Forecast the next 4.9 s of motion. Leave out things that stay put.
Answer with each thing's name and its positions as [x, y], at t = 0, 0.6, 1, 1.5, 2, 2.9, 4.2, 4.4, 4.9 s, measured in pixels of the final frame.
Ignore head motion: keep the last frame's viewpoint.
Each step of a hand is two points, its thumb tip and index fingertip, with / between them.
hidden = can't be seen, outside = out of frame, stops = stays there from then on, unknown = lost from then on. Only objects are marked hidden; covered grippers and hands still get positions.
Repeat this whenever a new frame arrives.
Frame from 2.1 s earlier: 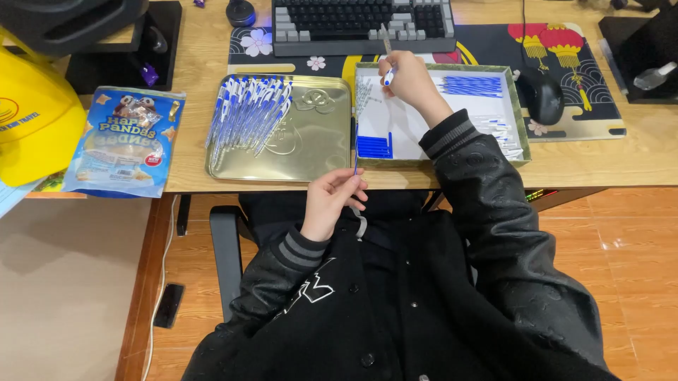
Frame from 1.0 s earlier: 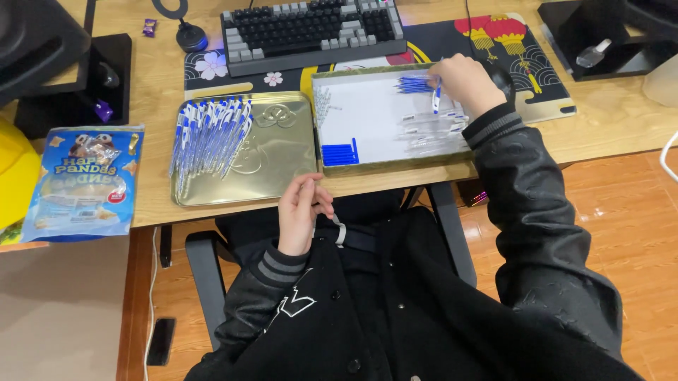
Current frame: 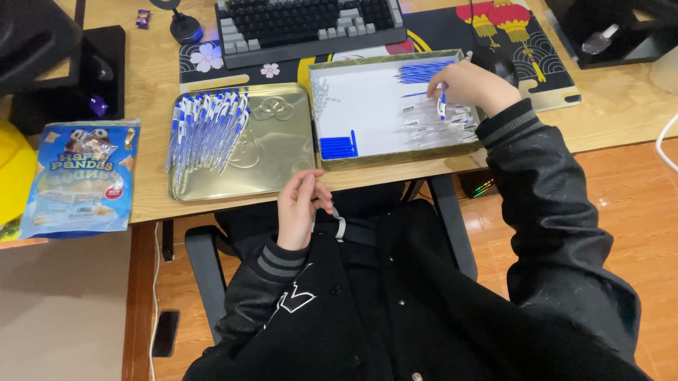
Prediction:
blue and white pen: [442, 98] [439, 94] [415, 123] [390, 175] [374, 209] [363, 210] [394, 212] [396, 185] [350, 186]
clear-barrel pen with white clip: hidden hidden hidden [301, 158] [319, 190] [308, 184] [334, 191] [322, 183] [320, 181]
blue pen plunger: hidden hidden hidden hidden hidden hidden [345, 186] [358, 160] [326, 157]
left hand: [312, 178]/[325, 174] [276, 165]/[286, 158] [248, 151]/[239, 142] [287, 176]/[296, 156] [321, 194]/[325, 179] [311, 185]/[303, 172] [338, 194]/[337, 182] [325, 187]/[325, 175] [323, 186]/[323, 173]
right hand: [451, 86]/[429, 99] [433, 77]/[423, 82] [387, 102]/[379, 94] [355, 154]/[345, 136] [342, 189]/[323, 173] [324, 190]/[325, 184] [356, 180]/[346, 178] [363, 152]/[358, 156] [324, 159]/[325, 156]

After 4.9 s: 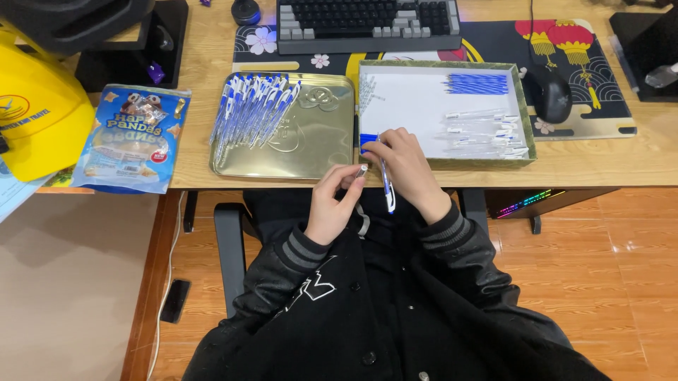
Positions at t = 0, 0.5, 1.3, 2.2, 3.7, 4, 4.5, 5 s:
blue and white pen: [387, 182] [393, 185] [393, 211] [428, 169] [399, 90] [409, 167] [453, 111] [496, 107]
clear-barrel pen with white clip: [359, 173] [350, 183] [366, 180] [402, 105] hidden hidden hidden hidden
blue ink refill: hidden hidden hidden [381, 168] [380, 170] [347, 155] [427, 88] [470, 87]
left hand: [362, 178]/[364, 165] [351, 177]/[354, 156] [331, 162]/[337, 162] [378, 184]/[376, 177] [379, 194]/[379, 190] [366, 182]/[366, 183] [385, 200]/[390, 197] [389, 200]/[393, 199]
right hand: [365, 152]/[366, 150] [371, 155]/[368, 152] [353, 183]/[350, 167] [383, 122]/[379, 118] [377, 81]/[375, 85] [356, 163]/[346, 154] [440, 84]/[438, 92] [481, 97]/[480, 95]

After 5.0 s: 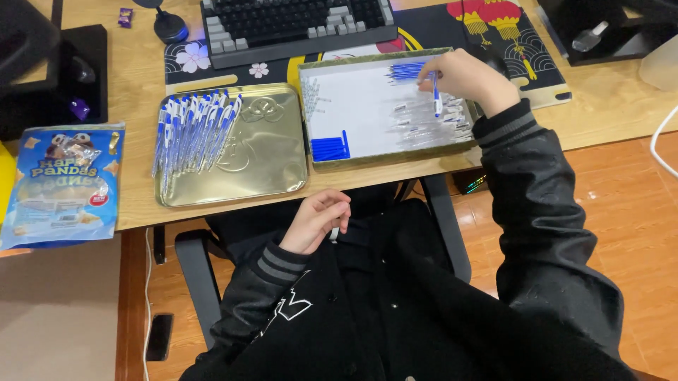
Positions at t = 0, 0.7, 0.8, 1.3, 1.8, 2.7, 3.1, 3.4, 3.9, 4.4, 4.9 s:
blue and white pen: [436, 95] [455, 124] [454, 123] [424, 132] [379, 180] [356, 206] [387, 202] [370, 200] [355, 215] [362, 213] [359, 217]
clear-barrel pen with white clip: hidden hidden hidden hidden hidden [325, 191] [300, 188] [296, 195] [301, 187] [305, 189] [314, 195]
left hand: [347, 205]/[351, 203] [344, 203]/[349, 198] [343, 203]/[349, 198] [224, 146]/[223, 138] [216, 149]/[210, 152] [317, 198]/[324, 185] [300, 192]/[301, 180] [286, 187]/[289, 173] [305, 192]/[299, 181] [311, 192]/[303, 184] [324, 196]/[313, 186]
right hand: [420, 87]/[420, 85] [453, 114]/[444, 113] [449, 116]/[443, 110] [403, 129]/[402, 116] [341, 183]/[331, 169] [318, 196]/[315, 182] [355, 172]/[320, 174] [334, 177]/[330, 164] [314, 197]/[313, 187] [319, 196]/[315, 188] [316, 192]/[311, 185]

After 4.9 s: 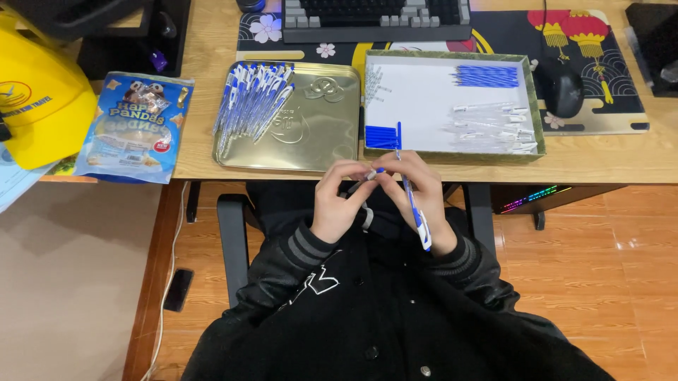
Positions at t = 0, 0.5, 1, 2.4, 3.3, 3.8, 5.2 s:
blue and white pen: [413, 204] [453, 201] [429, 163] [404, 194] [453, 144] [440, 139] [394, 175]
clear-barrel pen with white clip: [371, 175] [379, 175] [348, 167] [379, 158] hidden hidden hidden
blue pen plunger: [380, 170] [407, 163] [398, 133] hidden hidden hidden hidden
blue ink refill: hidden hidden hidden hidden [377, 137] [372, 140] [340, 148]
left hand: [378, 179]/[370, 167] [380, 178]/[380, 170] [348, 162]/[348, 152] [348, 160]/[354, 160] [361, 164]/[367, 163] [362, 165]/[368, 163] [353, 164]/[359, 164]
right hand: [375, 172]/[372, 164] [418, 153]/[405, 154] [398, 138]/[396, 132] [361, 161]/[359, 147] [398, 114]/[406, 128] [379, 115]/[380, 116] [346, 153]/[332, 146]

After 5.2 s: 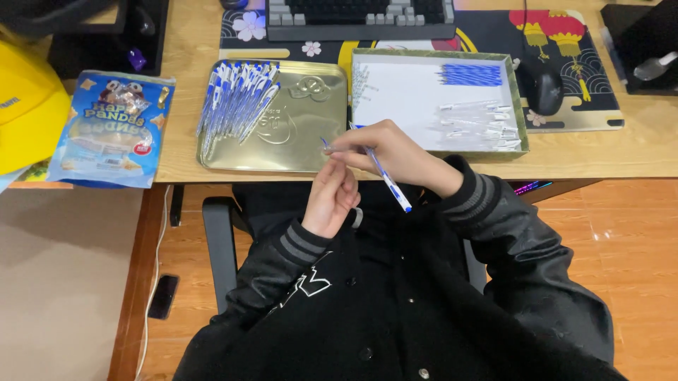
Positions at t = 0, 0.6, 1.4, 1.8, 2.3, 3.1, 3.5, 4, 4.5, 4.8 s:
blue and white pen: [385, 176] [472, 100] [498, 142] [500, 145] [475, 134] [505, 156] [486, 170] [417, 195] [422, 205] [414, 191]
blue ink refill: [329, 149] [458, 76] hidden hidden hidden hidden hidden hidden hidden hidden
clear-barrel pen with white clip: hidden hidden hidden hidden hidden hidden hidden [373, 168] [359, 171] [353, 169]
left hand: [343, 165]/[348, 165] [348, 162]/[357, 167] [352, 163]/[360, 170] [351, 166]/[360, 172] [349, 164]/[357, 169] [269, 115]/[266, 106] [260, 117]/[253, 117] [360, 177]/[373, 164] [359, 178]/[363, 165] [342, 165]/[339, 152]
right hand: [336, 154]/[322, 148] [482, 77]/[470, 84] [489, 137]/[487, 136] [499, 131]/[488, 133] [465, 115]/[462, 111] [473, 118]/[450, 115] [461, 132]/[427, 128] [382, 164]/[374, 152] [391, 167]/[364, 155] [388, 159]/[390, 142]

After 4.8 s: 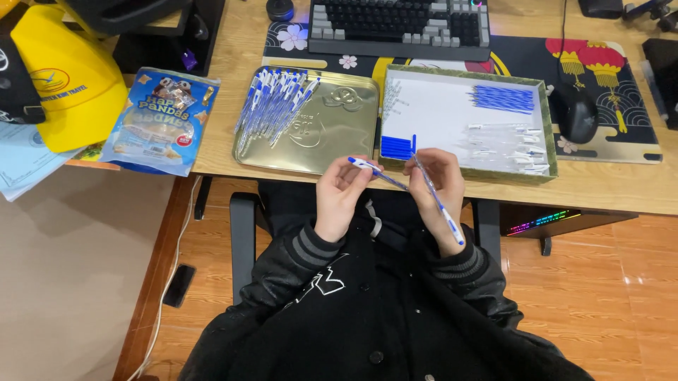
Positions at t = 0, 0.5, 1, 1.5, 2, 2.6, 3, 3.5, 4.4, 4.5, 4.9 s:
blue and white pen: [438, 201] [431, 206] [431, 208] [416, 219] [446, 217] [413, 183] [406, 183] [414, 187] [430, 191] [445, 179] [482, 112]
clear-barrel pen with white clip: [379, 175] [375, 171] [375, 174] [383, 183] [396, 188] [374, 170] [371, 168] [374, 194] [405, 138] [433, 110] [470, 37]
blue pen plunger: hidden hidden hidden [390, 180] [413, 179] [395, 155] [391, 153] [394, 156] hidden hidden hidden
blue ink refill: hidden hidden hidden hidden hidden hidden hidden hidden [393, 172] [398, 162] [400, 148]
left hand: [369, 169]/[367, 157] [377, 174]/[368, 167] [380, 177]/[374, 169] [391, 187]/[381, 173] [401, 193]/[399, 180] [376, 174]/[377, 165] [372, 173]/[375, 162] [361, 166]/[362, 152] [390, 181]/[394, 177] stops
right hand: [415, 167]/[419, 151] [389, 177]/[388, 170] [391, 177]/[388, 172] [387, 181]/[381, 172] [418, 174]/[406, 174] [398, 158]/[397, 154] [388, 159]/[387, 155] [398, 160]/[392, 152] [393, 154]/[392, 148] [417, 129]/[408, 124] [460, 54]/[447, 53]

